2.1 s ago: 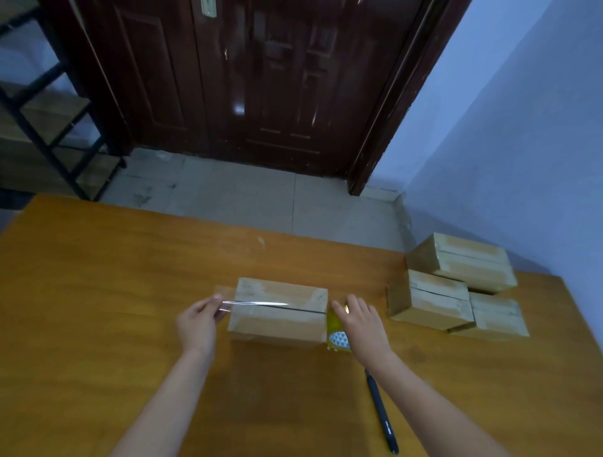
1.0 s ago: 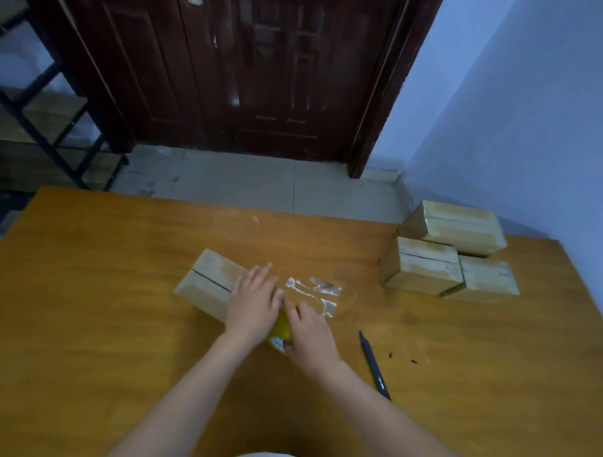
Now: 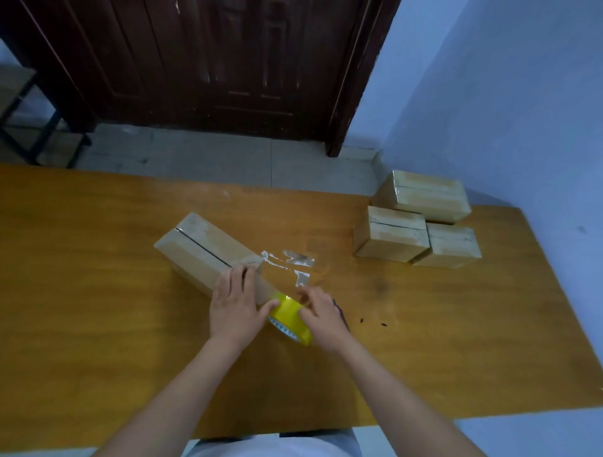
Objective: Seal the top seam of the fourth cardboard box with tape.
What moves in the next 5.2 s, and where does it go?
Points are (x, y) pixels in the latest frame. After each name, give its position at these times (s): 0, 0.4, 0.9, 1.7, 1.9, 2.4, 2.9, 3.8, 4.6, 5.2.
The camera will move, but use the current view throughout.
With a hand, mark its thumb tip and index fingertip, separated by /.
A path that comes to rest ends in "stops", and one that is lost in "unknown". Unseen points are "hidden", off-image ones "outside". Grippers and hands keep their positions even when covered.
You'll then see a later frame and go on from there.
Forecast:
brown cardboard box: (208, 254) (205, 254) (206, 254) (205, 255) (205, 255) (206, 253) (195, 268) (200, 277) stops
yellow tape roll: (291, 319) (292, 318) (292, 318) (295, 324) (294, 326) (299, 336) (297, 334) (302, 281) (283, 278) (266, 292)
black utility knife: (342, 317) (340, 308) (281, 286) (317, 282) stops
left hand: (274, 307)/(247, 276) (279, 296)/(241, 257) (275, 301)/(241, 265) (268, 306)/(242, 266) (269, 301)/(243, 262) (248, 281)/(244, 266) (253, 275)/(242, 266) (296, 242)/(289, 243) (265, 220)/(263, 232) (258, 218)/(250, 235)
right hand: (296, 308)/(296, 293) (337, 313)/(344, 309) (289, 292)/(282, 284) (256, 299)/(258, 303) (260, 301)/(259, 306) (283, 312)/(279, 313) (282, 306)/(279, 310) (288, 216)/(280, 224) (279, 212)/(295, 189) (252, 280)/(257, 285)

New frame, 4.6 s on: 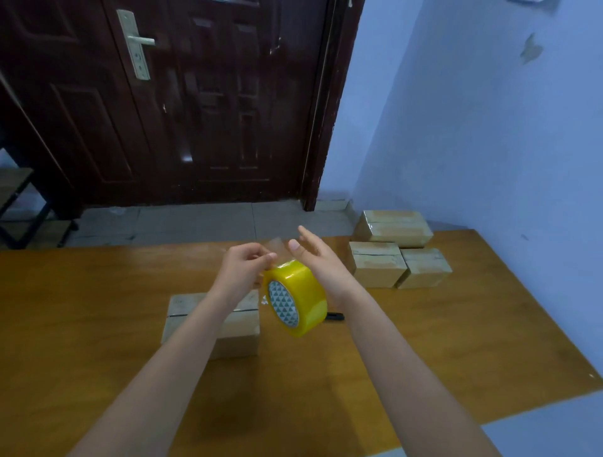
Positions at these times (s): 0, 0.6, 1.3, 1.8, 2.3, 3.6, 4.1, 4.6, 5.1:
brown cardboard box: (213, 325) (213, 325) (213, 325) (213, 325) (213, 325) (213, 325) (213, 325) (239, 327) (335, 322)
yellow tape roll: (294, 298) (281, 311) (264, 363) (267, 362) (267, 366) (259, 371) (263, 371) (292, 373) (394, 371)
left hand: (273, 255)/(272, 264) (263, 258)/(258, 273) (255, 278)/(254, 290) (254, 278)/(252, 291) (254, 276)/(249, 290) (251, 286)/(239, 288) (236, 266)/(234, 269) (226, 297)/(202, 303) (331, 301)/(304, 301)
right hand: (286, 243)/(292, 228) (269, 302)/(273, 308) (252, 339)/(259, 356) (253, 335)/(257, 351) (256, 325)/(266, 340) (251, 337)/(263, 354) (250, 339)/(256, 354) (280, 349)/(283, 361) (377, 344)/(383, 357)

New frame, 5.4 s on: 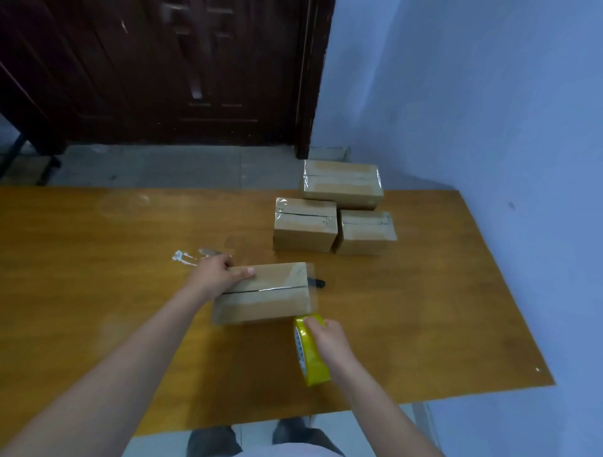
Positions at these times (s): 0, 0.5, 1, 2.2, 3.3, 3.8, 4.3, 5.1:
brown cardboard box: (264, 293) (260, 309) (258, 309) (259, 307) (261, 308) stops
yellow tape roll: (311, 351) (312, 366) (300, 367) (297, 369) (297, 369) (297, 369) (297, 369) (290, 374)
black utility knife: (317, 283) (317, 283) (317, 283) (330, 291) (340, 343) (363, 335) (354, 339) (354, 339)
left hand: (253, 270)/(232, 272) (298, 286)/(293, 267) (306, 289)/(306, 270) (313, 344)/(294, 291) (318, 346)/(298, 288) (319, 348)/(298, 289) (321, 347)/(297, 290) (308, 327)/(295, 291)
right hand: (303, 321)/(305, 333) (307, 337)/(309, 341) (299, 336)/(301, 344) (336, 293)/(339, 292) (358, 341)/(351, 340) (379, 338)/(371, 337) (312, 344)/(305, 334) (303, 348)/(306, 352)

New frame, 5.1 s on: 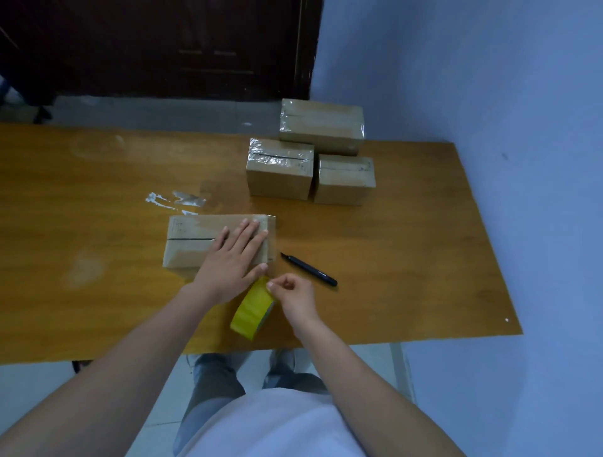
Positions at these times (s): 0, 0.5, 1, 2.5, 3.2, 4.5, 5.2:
brown cardboard box: (217, 243) (217, 243) (217, 243) (207, 239) stops
yellow tape roll: (253, 308) (274, 318) (313, 319) (299, 299) (295, 290) (297, 296) (296, 296)
left hand: (269, 262)/(262, 231) (257, 277)/(257, 236) (259, 272)/(260, 231) (250, 272)/(256, 232) (260, 230)/(255, 227) (261, 212)/(268, 208) (256, 262)/(255, 257)
right hand: (266, 285)/(268, 288) (278, 293)/(280, 295) (296, 278)/(298, 282) (252, 238)/(269, 245) (247, 230)/(254, 249) (283, 232)/(285, 246) (281, 236)/(285, 249)

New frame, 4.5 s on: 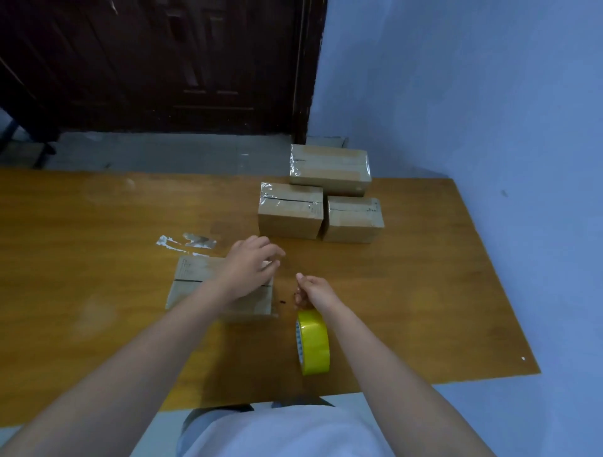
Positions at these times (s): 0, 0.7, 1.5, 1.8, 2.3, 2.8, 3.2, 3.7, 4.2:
brown cardboard box: (221, 287) (220, 284) (220, 284) (219, 283) (213, 278) (211, 277) (203, 275) (195, 270) (181, 269)
yellow tape roll: (313, 342) (312, 342) (310, 345) (310, 347) (310, 348) (309, 348) (298, 342) (254, 329) (246, 302)
left hand: (277, 260)/(282, 254) (272, 309)/(270, 305) (274, 318)/(274, 298) (267, 325)/(272, 314) (238, 345)/(250, 335) (268, 317)/(263, 302) (205, 316)/(212, 278) (208, 280)/(166, 246) (202, 277)/(210, 231)
right hand: (296, 275)/(299, 291) (294, 279)/(300, 293) (294, 283)/(297, 295) (293, 284)/(297, 296) (293, 286)/(297, 297) (291, 286)/(295, 298) (283, 280)/(288, 293) (254, 275)/(258, 288) (249, 262)/(254, 273)

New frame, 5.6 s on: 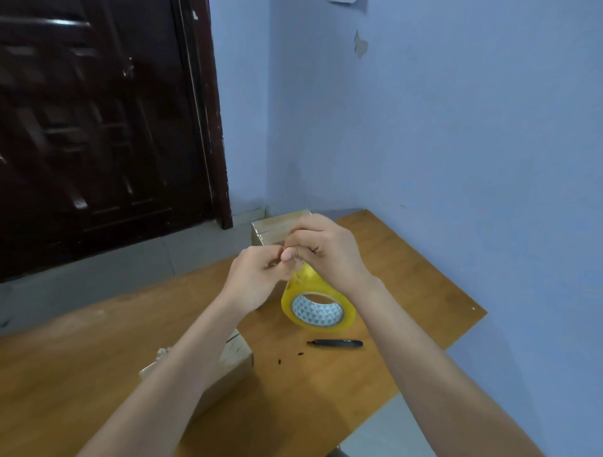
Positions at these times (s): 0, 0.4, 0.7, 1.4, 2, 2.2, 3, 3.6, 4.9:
brown cardboard box: (203, 375) (203, 375) (203, 375) (203, 375) (203, 375) (203, 375) (203, 375) (203, 375) (187, 362)
yellow tape roll: (318, 300) (310, 338) (284, 319) (294, 396) (280, 385) (275, 385) (273, 380) (267, 384) (255, 382)
left hand: (295, 258)/(296, 269) (298, 276)/(300, 293) (258, 268)/(268, 283) (227, 294)/(234, 308) (225, 296)/(231, 305) (225, 297)/(232, 300) (224, 296)/(227, 293) (222, 296)/(224, 290) (228, 338)/(224, 332)
right hand: (280, 243)/(288, 248) (315, 204)/(305, 207) (296, 287)/(296, 311) (266, 358)/(287, 382) (263, 365)/(269, 375) (259, 366)/(264, 379) (256, 364)/(260, 375) (251, 363)/(255, 369) (237, 361)/(244, 374)

